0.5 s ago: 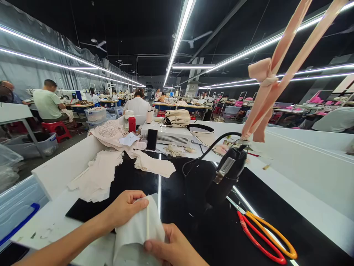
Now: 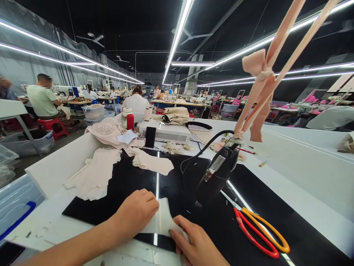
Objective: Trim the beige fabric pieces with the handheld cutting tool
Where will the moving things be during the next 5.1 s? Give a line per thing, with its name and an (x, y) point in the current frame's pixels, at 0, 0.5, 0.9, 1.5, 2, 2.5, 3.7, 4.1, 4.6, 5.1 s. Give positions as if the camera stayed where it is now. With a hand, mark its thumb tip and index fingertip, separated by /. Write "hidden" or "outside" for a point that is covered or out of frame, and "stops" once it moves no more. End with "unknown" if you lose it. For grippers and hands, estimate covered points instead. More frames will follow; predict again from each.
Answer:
black handheld cutting tool: (217, 174) (217, 174) (217, 174) (219, 168) (203, 169) (195, 167) (191, 166) (192, 165) (194, 165) (190, 166)
beige fabric piece: (155, 223) (161, 231) (162, 232) (151, 232) (151, 231) (156, 238) stops
left hand: (154, 207)/(155, 211) (154, 224)/(162, 223) (152, 228)/(163, 228) (173, 231)/(172, 236) (173, 231)/(172, 233) (170, 231)/(174, 230) (167, 228)/(173, 226) (171, 229)/(172, 222) (173, 234)/(171, 222) (171, 231)/(170, 221)
right hand: (169, 230)/(173, 236) (203, 248)/(211, 264) (204, 225)/(212, 231) (204, 169)/(211, 166) (189, 168)/(198, 168) (183, 168)/(195, 157) (183, 172)/(189, 163) (182, 171)/(189, 164) (184, 169)/(191, 162) (180, 170)/(189, 160)

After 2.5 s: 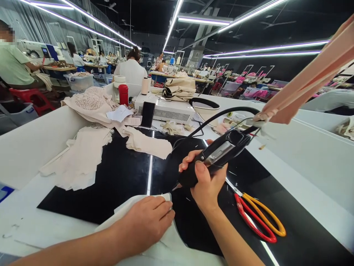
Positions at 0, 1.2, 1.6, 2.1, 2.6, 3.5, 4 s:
black handheld cutting tool: (213, 158) (212, 158) (212, 158) (217, 158) (209, 159) (205, 160) (218, 160)
beige fabric piece: (152, 225) (150, 226) (150, 227) (149, 226) (149, 226) (148, 227) (147, 219)
left hand: (167, 215)/(171, 213) (164, 213)/(170, 210) (169, 215)/(169, 207) (170, 218)/(167, 205) (168, 216)/(167, 204) (163, 213)/(166, 207) (162, 208)/(163, 198)
right hand: (192, 157)/(207, 142) (193, 163)/(200, 150) (192, 162)/(200, 150) (195, 160)/(203, 149) (188, 160)/(200, 146) (183, 163)/(192, 151) (193, 161)/(203, 154)

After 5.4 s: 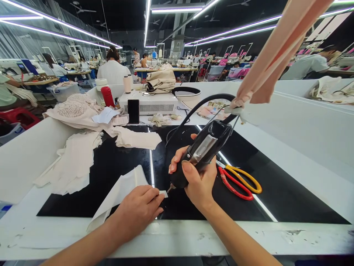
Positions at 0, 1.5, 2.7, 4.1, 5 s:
black handheld cutting tool: (201, 153) (202, 157) (201, 155) (202, 155) (183, 150)
left hand: (164, 205)/(163, 197) (147, 193)/(152, 197) (148, 191)/(151, 195) (151, 194)/(155, 194) (153, 201)/(154, 200)
right hand: (181, 158)/(189, 151) (182, 162)/(193, 141) (181, 162)/(191, 140) (180, 163)/(190, 139) (162, 155)/(174, 142)

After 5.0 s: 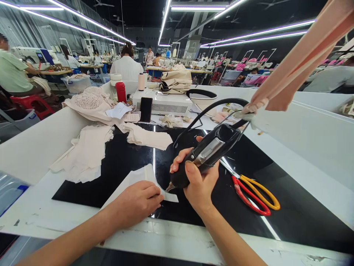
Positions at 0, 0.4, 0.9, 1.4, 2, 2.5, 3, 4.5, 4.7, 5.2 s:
black handheld cutting tool: (206, 155) (211, 158) (211, 164) (213, 165) (227, 170) (226, 171) (228, 167) (224, 165) (214, 162) (208, 163)
left hand: (161, 201)/(162, 200) (161, 202)/(162, 201) (160, 201)/(163, 201) (158, 202)/(163, 202) (157, 201)/(162, 204) (161, 200)/(162, 204) (156, 195)/(162, 197) (152, 201)/(160, 204) stops
right hand: (182, 157)/(194, 145) (189, 161)/(198, 149) (187, 168)/(195, 155) (188, 170)/(197, 151) (201, 176)/(212, 151) (199, 179)/(211, 153) (202, 172)/(212, 152) (197, 167)/(206, 152) (189, 166)/(200, 151) (185, 166)/(198, 149)

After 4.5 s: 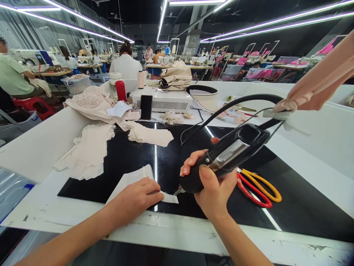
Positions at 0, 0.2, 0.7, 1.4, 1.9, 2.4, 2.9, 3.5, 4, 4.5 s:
black handheld cutting tool: (224, 157) (214, 155) (208, 156) (219, 160) (215, 151) (217, 153) (205, 153) (194, 152) (197, 150) (192, 151)
beige fabric piece: (136, 183) (136, 183) (136, 183) (137, 183) (139, 187) (139, 202) (138, 205) (136, 208) stops
left hand: (155, 196)/(162, 199) (155, 196)/(162, 199) (156, 196)/(163, 199) (154, 196)/(162, 199) (150, 196)/(158, 199) (145, 195)/(153, 199) (155, 202)/(161, 183) (153, 204)/(159, 185) (151, 203)/(154, 189) (152, 202)/(155, 189)
right hand: (198, 161)/(207, 146) (190, 160)/(200, 145) (186, 160)/(198, 144) (193, 163)/(209, 142) (190, 154)/(202, 146) (193, 156)/(203, 146) (183, 155)/(194, 149) (172, 155)/(182, 149) (175, 152)/(185, 149) (171, 154)/(181, 149)

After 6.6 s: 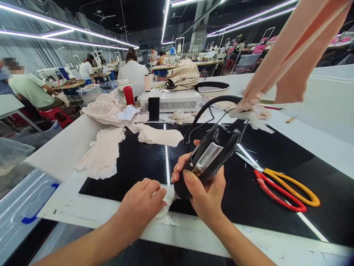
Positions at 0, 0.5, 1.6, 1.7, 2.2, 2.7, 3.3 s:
black handheld cutting tool: (206, 160) (225, 157) (238, 163) (236, 161) (192, 136) (191, 137) (195, 141)
beige fabric piece: (155, 207) (161, 200) (160, 207) (159, 206) (160, 211) stops
left hand: (161, 198)/(163, 194) (154, 193)/(162, 194) (159, 185)/(163, 186) stops
right hand: (181, 167)/(193, 158) (198, 162)/(206, 152) (207, 170)/(217, 147) (206, 166)/(216, 145) (172, 141)/(182, 128) (171, 142)/(181, 129) (175, 146)/(184, 136)

